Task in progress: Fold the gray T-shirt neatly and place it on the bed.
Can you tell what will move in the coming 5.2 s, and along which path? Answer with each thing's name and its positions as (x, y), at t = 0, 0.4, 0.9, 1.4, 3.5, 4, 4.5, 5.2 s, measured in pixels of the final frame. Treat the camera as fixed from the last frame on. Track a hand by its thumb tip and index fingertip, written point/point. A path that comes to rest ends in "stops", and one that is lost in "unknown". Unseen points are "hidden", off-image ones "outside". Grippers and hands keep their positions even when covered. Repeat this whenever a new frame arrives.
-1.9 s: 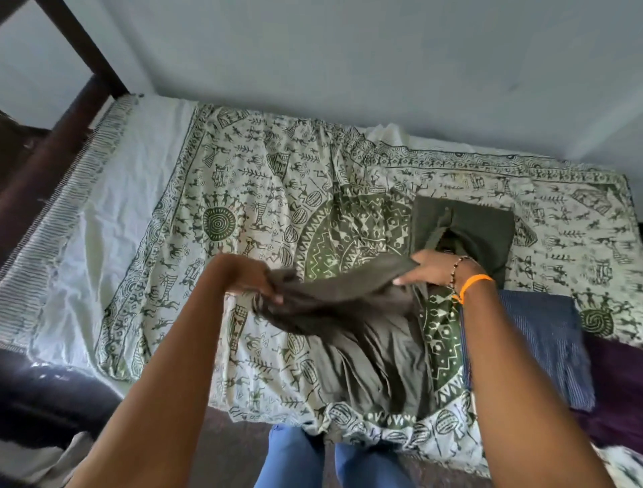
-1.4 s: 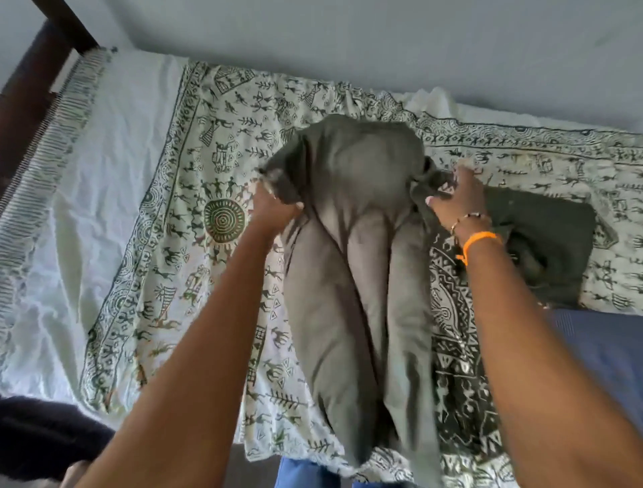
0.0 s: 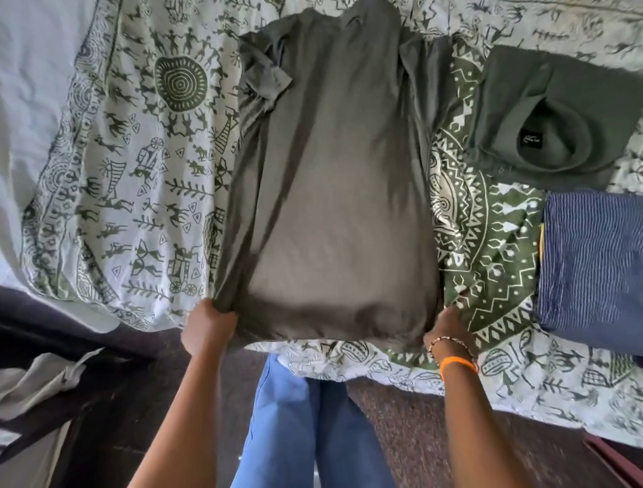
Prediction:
gray T-shirt with white lettering: (340, 186) (334, 174) (339, 173) (314, 160) hidden hidden hidden (338, 182)
left hand: (232, 314)/(219, 310) (243, 307)/(218, 295) (240, 275)/(217, 267) (236, 276)/(225, 273) unknown
right hand: (429, 335)/(448, 315) (344, 299)/(339, 275) (272, 150)/(271, 137) (249, 79)/(245, 68) unknown

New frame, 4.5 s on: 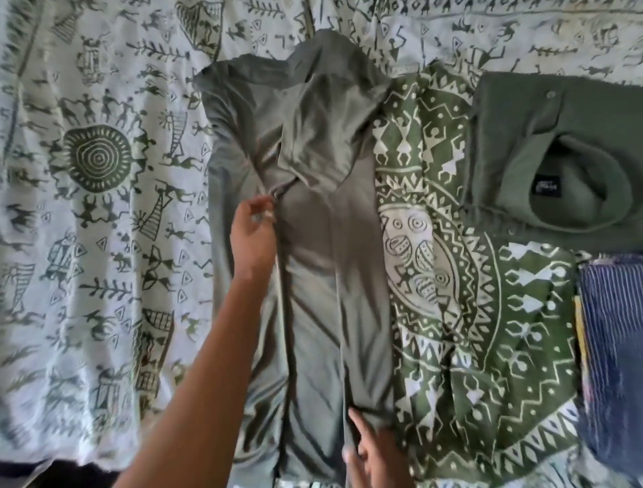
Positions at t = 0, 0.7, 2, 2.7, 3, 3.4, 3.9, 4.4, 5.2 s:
gray T-shirt with white lettering: hidden (304, 257) (312, 195) (313, 217) (309, 209) (300, 247) (303, 251) (301, 250) (387, 313)

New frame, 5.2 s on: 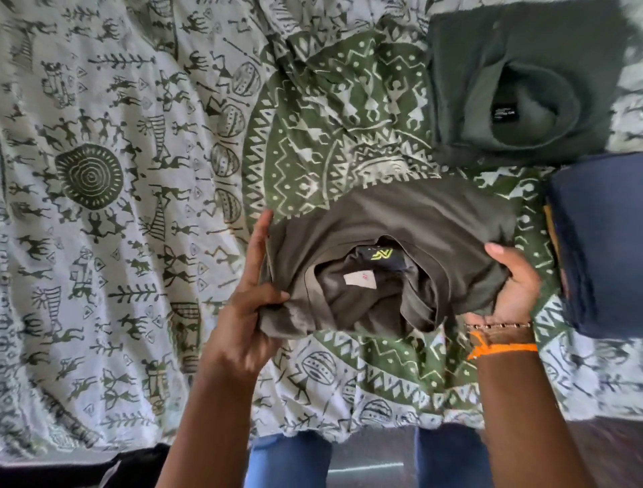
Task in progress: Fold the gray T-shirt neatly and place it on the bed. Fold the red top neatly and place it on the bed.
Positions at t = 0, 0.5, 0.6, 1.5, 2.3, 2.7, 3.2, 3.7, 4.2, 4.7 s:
gray T-shirt with white lettering: (387, 252) outside outside outside outside outside stops
left hand: (294, 290)/(281, 201) outside outside outside outside outside outside outside outside outside
right hand: (477, 244)/(475, 214) outside outside outside outside outside outside outside outside outside

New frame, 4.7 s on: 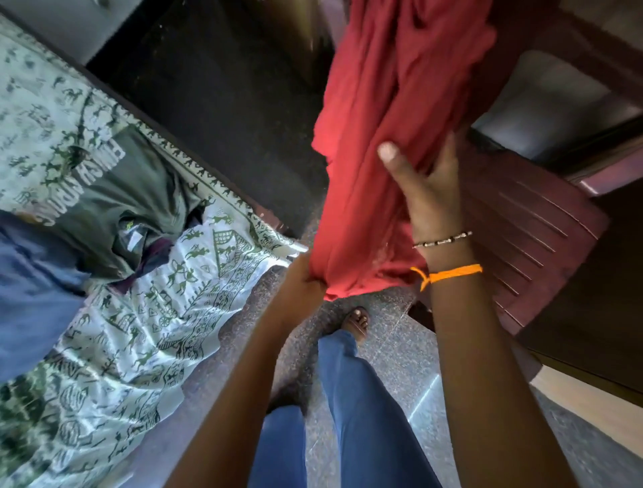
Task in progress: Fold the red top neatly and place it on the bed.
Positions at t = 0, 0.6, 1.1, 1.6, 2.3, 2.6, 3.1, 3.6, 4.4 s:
red top: (387, 131) (63, 433) outside outside outside outside outside outside outside
left hand: (318, 289)/(336, 289) (29, 406)/(120, 354) outside outside unknown
right hand: (376, 146)/(410, 114) (92, 414)/(94, 414) outside outside unknown

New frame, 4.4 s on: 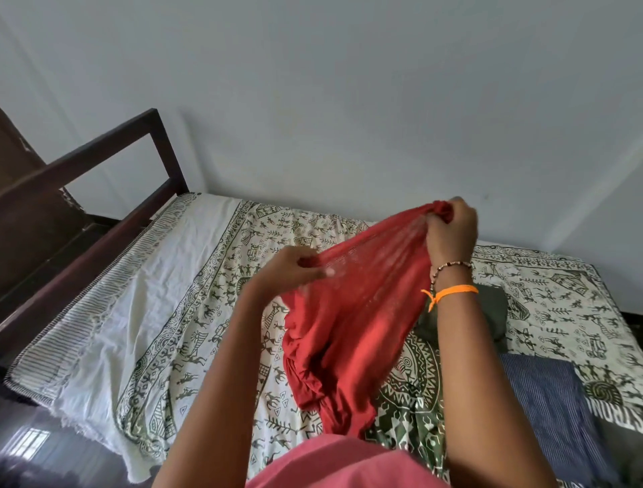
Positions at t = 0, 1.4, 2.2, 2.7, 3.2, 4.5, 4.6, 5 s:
red top: (352, 317) (355, 313) (354, 314) (358, 324) (361, 321) (361, 331) (356, 333) (372, 317)
left hand: (332, 272)/(319, 275) (302, 224)/(313, 224) (366, 221)/(365, 222) (363, 222)/(352, 232) (317, 238)/(310, 245) (340, 239)/(349, 238) (358, 243)/(360, 246) (321, 233)/(330, 247)
right hand: (431, 217)/(428, 216) (402, 224)/(400, 212) (367, 232)/(363, 220) (363, 251)/(355, 219) (410, 236)/(413, 232) (367, 258)/(356, 215) (363, 255)/(360, 242) (408, 213)/(415, 197)

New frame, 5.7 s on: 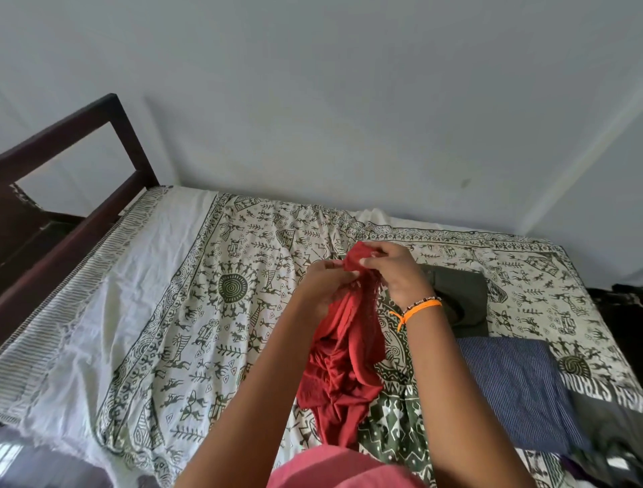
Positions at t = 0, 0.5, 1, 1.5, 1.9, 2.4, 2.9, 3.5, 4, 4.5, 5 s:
red top: (344, 347) (345, 345) (342, 347) (365, 331) (374, 326) (382, 328) (372, 328) (377, 330) (386, 322) (398, 338) (400, 318)
left hand: (357, 279)/(353, 270) (355, 273)/(352, 257) (354, 263)/(360, 246) (399, 255)/(392, 244) (415, 256)/(406, 227) (404, 282)/(390, 281) (351, 243)/(351, 230) (387, 254)/(387, 239) (371, 255)/(369, 248) (418, 314)/(411, 306) (398, 260)/(406, 264)
right hand: (359, 264)/(358, 246) (368, 258)/(366, 244) (372, 259)/(362, 244) (418, 212)/(419, 198) (432, 208)/(404, 198) (449, 197)/(427, 186) (469, 228)/(453, 212) (435, 195)/(430, 194) (477, 184)/(476, 187) (478, 190)/(477, 198) (486, 177)/(484, 175)

